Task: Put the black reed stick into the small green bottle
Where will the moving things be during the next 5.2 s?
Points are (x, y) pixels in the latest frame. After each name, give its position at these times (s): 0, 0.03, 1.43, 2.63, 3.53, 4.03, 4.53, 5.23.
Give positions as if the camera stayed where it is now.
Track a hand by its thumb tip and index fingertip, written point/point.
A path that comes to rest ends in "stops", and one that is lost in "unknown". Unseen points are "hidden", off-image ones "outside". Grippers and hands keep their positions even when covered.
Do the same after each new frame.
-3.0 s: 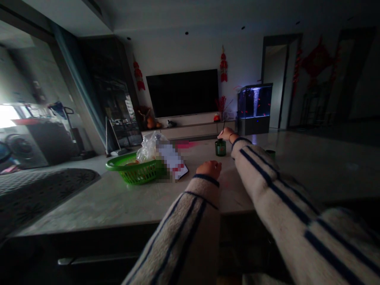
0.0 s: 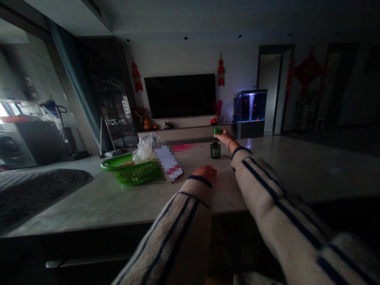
small green glass bottle: (216, 150) (216, 150) (221, 164) (220, 162) (221, 158) (221, 156) hidden hidden
shiny green bottle cap: (217, 131) (217, 134) (223, 150) (224, 146) (222, 145) (222, 138) (221, 134) (223, 139)
right hand: (214, 136)/(217, 133) (214, 138)/(217, 135) (226, 167)/(218, 159) (225, 148)/(222, 143) (224, 148)/(218, 143) (224, 146)/(219, 142) (228, 145)/(224, 140) (222, 148)/(218, 145)

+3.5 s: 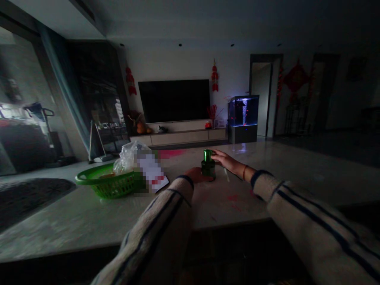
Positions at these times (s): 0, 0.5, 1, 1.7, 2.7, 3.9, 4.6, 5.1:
right hand: (211, 157)/(206, 151) (212, 154)/(208, 150) (216, 154)/(212, 148) (211, 156)/(207, 153) (220, 153)/(219, 149) (221, 157)/(220, 151) (213, 156)/(212, 151) (227, 176)/(227, 173)

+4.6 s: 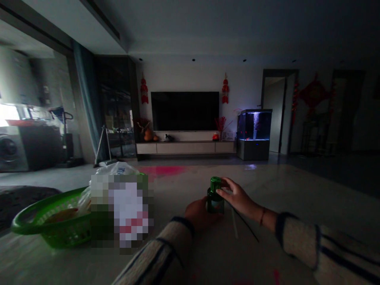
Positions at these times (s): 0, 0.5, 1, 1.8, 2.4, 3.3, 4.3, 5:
small green glass bottle: (216, 202) (216, 200) (216, 198) (220, 192) (221, 186) (214, 186) (214, 192) (214, 192)
shiny green bottle cap: (216, 184) (216, 183) (216, 182) (220, 176) (222, 175) (214, 174) stops
black and white reed sticks: (243, 222) (237, 216) (241, 202) (239, 201) (241, 204) (236, 196) (238, 213) (238, 213)
left hand: (221, 216)/(212, 201) (221, 215)/(213, 201) (223, 212)/(211, 203) (223, 204)/(213, 193) (233, 188)/(217, 177) (220, 184)/(213, 178) (205, 189)/(203, 215) (206, 190)/(203, 220)
right hand: (217, 190)/(217, 181) (236, 225)/(236, 217) (239, 206)/(241, 201) (235, 198)/(235, 199) (242, 195)/(236, 190) (230, 197)/(228, 197) (240, 190)/(253, 209) (247, 187)/(261, 213)

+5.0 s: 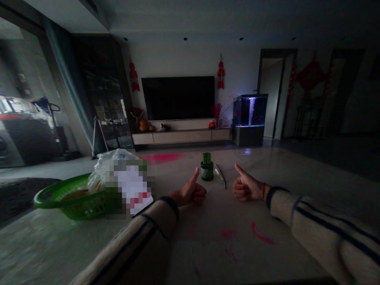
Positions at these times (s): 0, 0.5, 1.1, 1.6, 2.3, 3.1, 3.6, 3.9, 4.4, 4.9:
small green glass bottle: (207, 170) (207, 170) (206, 171) (207, 169) (217, 167) (215, 188) (215, 190) (215, 190) (215, 181) (203, 179)
shiny green bottle cap: (207, 158) (207, 158) (206, 158) (208, 155) (217, 150) (215, 170) (215, 171) (215, 171) (214, 170) (202, 166)
left hand: (199, 170)/(197, 193) (204, 178)/(200, 192) (205, 184)/(201, 195) (204, 186)/(201, 195) (200, 185)/(200, 191) (189, 178)/(191, 178) (191, 177)/(191, 176) (203, 167)/(193, 166) (226, 181)/(205, 171) (213, 174)/(198, 169)
right hand: (236, 166)/(246, 185) (219, 166)/(221, 160) (201, 166)/(205, 160) (201, 165)/(204, 162) (211, 161)/(212, 158) (210, 185)/(210, 178) (218, 171)/(214, 167) (243, 150)/(234, 152) (238, 152)/(231, 156) (234, 156)/(229, 159)

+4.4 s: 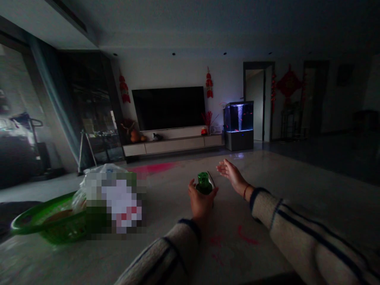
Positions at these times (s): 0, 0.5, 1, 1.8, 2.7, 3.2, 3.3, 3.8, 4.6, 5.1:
small green glass bottle: (204, 189) (193, 188) (191, 192) (192, 196) (188, 188) (188, 189) stops
shiny green bottle cap: (203, 178) (192, 175) (189, 176) (190, 180) (192, 171) (192, 175) (191, 175) (191, 176) stops
left hand: (215, 188)/(195, 179) (202, 182)/(188, 178) (199, 186)/(187, 174) (201, 193)/(191, 184) (198, 189)/(189, 180) (199, 189)/(191, 181) (198, 188)/(191, 181) (199, 189)/(191, 181) (200, 191)/(192, 183) (200, 192)/(192, 183)
right hand: (225, 159)/(219, 163) (221, 163)/(218, 166) (218, 168)/(215, 171) (213, 173)/(213, 174) (183, 175)/(192, 176) (189, 176)/(190, 171) (189, 176)/(191, 171) (191, 173)/(193, 168) (192, 175)/(192, 166) (195, 179)/(190, 163)

